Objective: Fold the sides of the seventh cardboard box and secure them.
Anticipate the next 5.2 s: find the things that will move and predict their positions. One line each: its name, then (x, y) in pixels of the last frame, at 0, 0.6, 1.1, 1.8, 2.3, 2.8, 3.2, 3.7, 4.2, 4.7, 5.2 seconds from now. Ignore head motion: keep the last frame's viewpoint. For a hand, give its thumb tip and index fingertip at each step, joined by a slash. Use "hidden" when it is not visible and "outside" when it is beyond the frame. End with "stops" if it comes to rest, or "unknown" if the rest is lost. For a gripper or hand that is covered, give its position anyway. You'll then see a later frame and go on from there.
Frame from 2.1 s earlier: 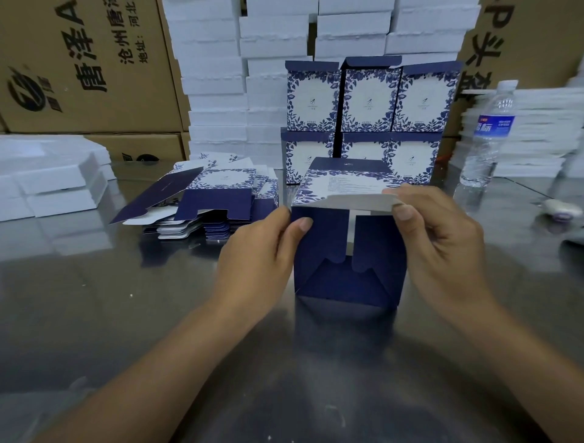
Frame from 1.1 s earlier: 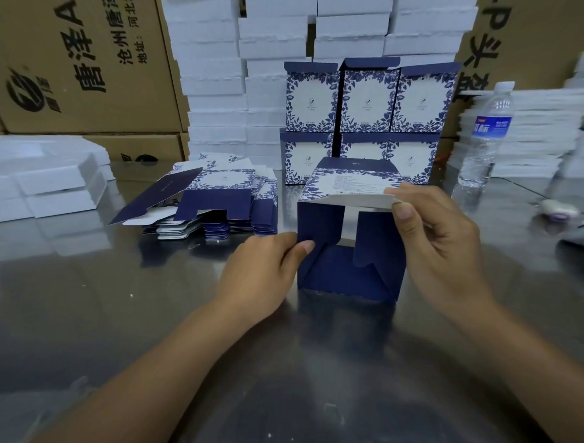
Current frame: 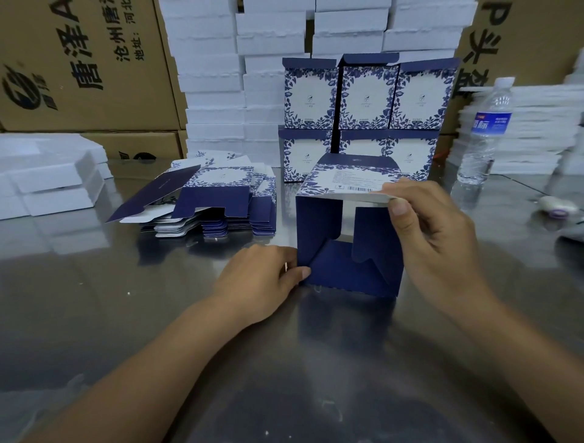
navy and white floral cardboard box: (349, 222) (349, 223) (344, 226) (335, 239) (336, 238) (336, 235) (337, 230) (337, 230) (336, 228) (337, 230) (307, 232)
left hand: (309, 262)/(286, 278) (294, 267)/(294, 265) (325, 227)/(322, 186) (336, 218)/(336, 211) (322, 211)/(323, 217) (307, 206)/(314, 208) (289, 197)/(293, 204) (289, 196)/(290, 205) (321, 241)/(294, 176) (302, 216)/(285, 165) (237, 188)/(268, 198)
right hand: (396, 194)/(380, 191) (358, 232)/(368, 188) (356, 236)/(365, 193) (348, 215)/(349, 215) (357, 214)/(357, 211) (372, 207)/(363, 207) (381, 201)/(378, 198) (398, 193)/(381, 186) (347, 244)/(369, 184) (371, 210)/(369, 183) (366, 229)/(361, 211)

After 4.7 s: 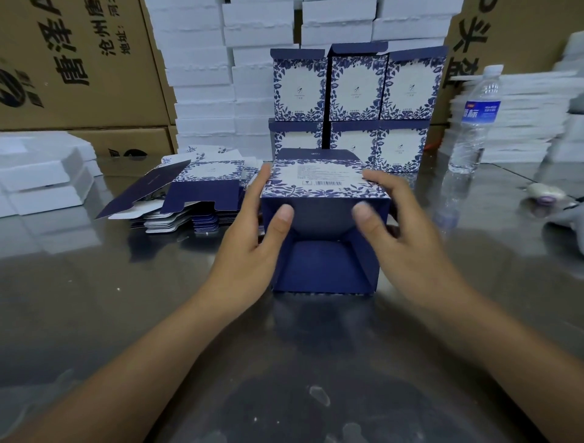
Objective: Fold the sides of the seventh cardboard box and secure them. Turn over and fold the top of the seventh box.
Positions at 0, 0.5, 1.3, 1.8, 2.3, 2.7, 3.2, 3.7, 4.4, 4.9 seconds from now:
navy and white floral cardboard box: (324, 219) (295, 222) (335, 186) (348, 171) (344, 177) (343, 193) (344, 179) (341, 173) (312, 216) (304, 236)
left hand: (287, 207)/(271, 156) (223, 180)/(256, 190) (217, 189)/(231, 191) (336, 269)/(264, 152) (323, 258)/(266, 144) (314, 266)/(273, 148) (328, 269)/(280, 138) (325, 267)/(279, 136) (326, 259)/(276, 148) (288, 182)/(291, 206)
right hand: (356, 198)/(355, 172) (352, 217)/(349, 201) (392, 182)/(378, 172) (331, 222)/(347, 226) (299, 261)/(304, 245) (344, 240)/(301, 226) unknown

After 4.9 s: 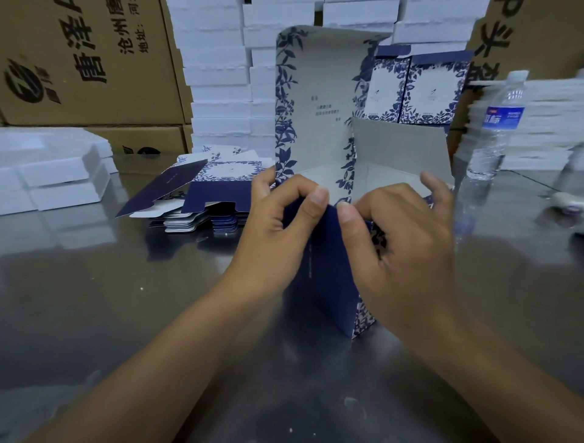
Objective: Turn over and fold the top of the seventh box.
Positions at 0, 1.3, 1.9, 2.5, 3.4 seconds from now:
navy and white floral cardboard box: (339, 242) (336, 249) (327, 253) (327, 249) (329, 254)
left hand: (326, 186)/(326, 211) (274, 168)/(291, 184) (242, 154)/(265, 173) (262, 175)/(279, 165) (269, 179)/(285, 166)
right hand: (358, 195)/(361, 228) (364, 199)/(370, 244) (397, 189)/(370, 180) (378, 176)/(384, 194) (376, 198)/(388, 234)

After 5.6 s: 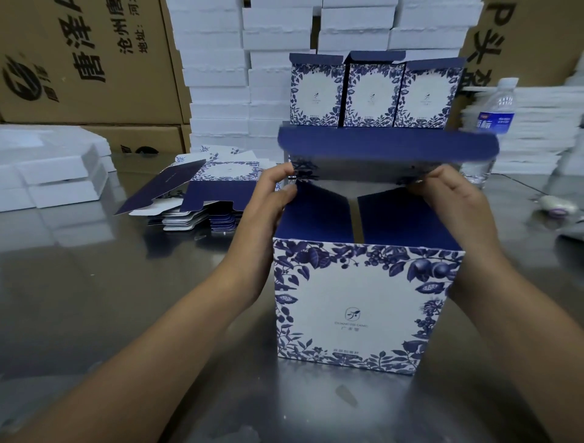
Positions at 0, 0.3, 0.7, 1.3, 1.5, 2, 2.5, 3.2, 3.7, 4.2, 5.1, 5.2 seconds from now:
navy and white floral cardboard box: (360, 269) (360, 272) (382, 277) (382, 287) (384, 292) (376, 293) (379, 294) (366, 289) (369, 286) (368, 271) (331, 242) (332, 243)
left hand: (293, 194)/(309, 173) (295, 176)/(309, 189) (318, 196)/(324, 173) (400, 186)/(377, 198) (398, 189)/(378, 196) (356, 183)/(335, 203) (322, 180)/(311, 204) (272, 216)/(277, 230) (303, 183)/(330, 198) (361, 255)/(359, 217) (325, 201)/(327, 200) (323, 201)/(328, 198)
right hand: (406, 183)/(401, 189) (407, 164)/(387, 192) (398, 160)/(374, 182) (386, 185)/(363, 191) (386, 189)/(371, 193) (381, 187)/(376, 194) (385, 183)/(384, 192) (399, 176)/(398, 203) (410, 176)/(423, 202) (426, 160)/(426, 170) (337, 199)/(341, 203) (341, 198)/(341, 196)

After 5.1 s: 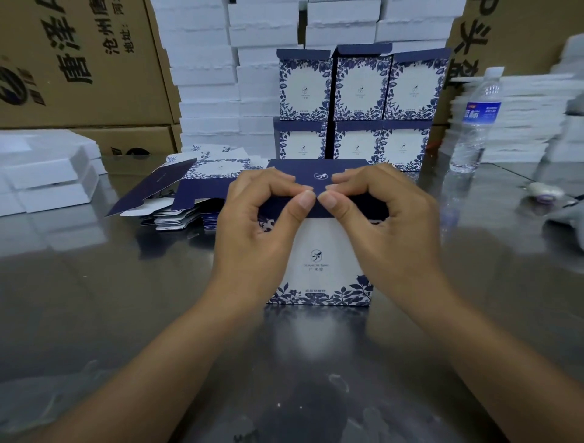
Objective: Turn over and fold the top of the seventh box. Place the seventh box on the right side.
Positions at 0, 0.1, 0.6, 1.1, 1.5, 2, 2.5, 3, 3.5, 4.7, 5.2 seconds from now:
navy and white floral cardboard box: (319, 233) (319, 233) (319, 228) (316, 225) (316, 222) (337, 212) (368, 192) (415, 159) (405, 152) (413, 150) (413, 150)
flat navy and white floral box blank: (189, 180) (189, 180) (189, 180) (189, 180) (189, 180) (189, 180) (189, 180) (189, 180) (189, 180) (252, 137) (321, 196)
left hand: (311, 192)/(313, 191) (309, 193)/(314, 189) (286, 185)/(293, 183) (269, 184)/(280, 160) (264, 184)/(269, 168) (301, 211)/(301, 168) (312, 223)/(325, 211) (303, 219)/(283, 251) (294, 212)/(282, 242) (289, 216)/(291, 237) (227, 194)/(268, 204)
right hand: (323, 190)/(328, 194) (327, 189)/(327, 187) (347, 185)/(347, 173) (373, 170)/(364, 176) (375, 170)/(367, 168) (321, 226)/(358, 166) (338, 211)/(388, 148) (383, 171)/(427, 130) (380, 157)/(413, 123) (325, 158)/(308, 164) (404, 214)/(389, 228)

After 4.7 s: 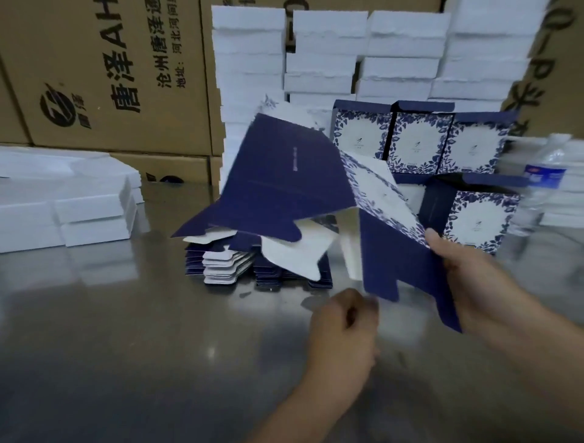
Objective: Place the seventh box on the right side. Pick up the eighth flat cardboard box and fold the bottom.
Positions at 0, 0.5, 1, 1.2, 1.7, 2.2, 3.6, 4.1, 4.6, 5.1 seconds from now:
flat navy and white floral box blank: (342, 206) (412, 276) (416, 281) (420, 286) (416, 298) (416, 319) (441, 380) (548, 375) (423, 363) (431, 366)
left hand: (370, 293)/(375, 321) (300, 261)/(340, 272) (320, 276)/(340, 302) (323, 278)/(344, 299) (324, 277)/(350, 299) (322, 278)/(350, 295) (329, 270)/(373, 307) (422, 302)/(433, 310) (360, 309)/(340, 301) (316, 269)/(333, 298)
right hand: (415, 231)/(395, 235) (499, 300)/(484, 317) (500, 297)/(483, 314) (510, 290)/(493, 318) (502, 292)/(483, 316) (499, 299)/(479, 317) (506, 298)/(488, 319) unknown

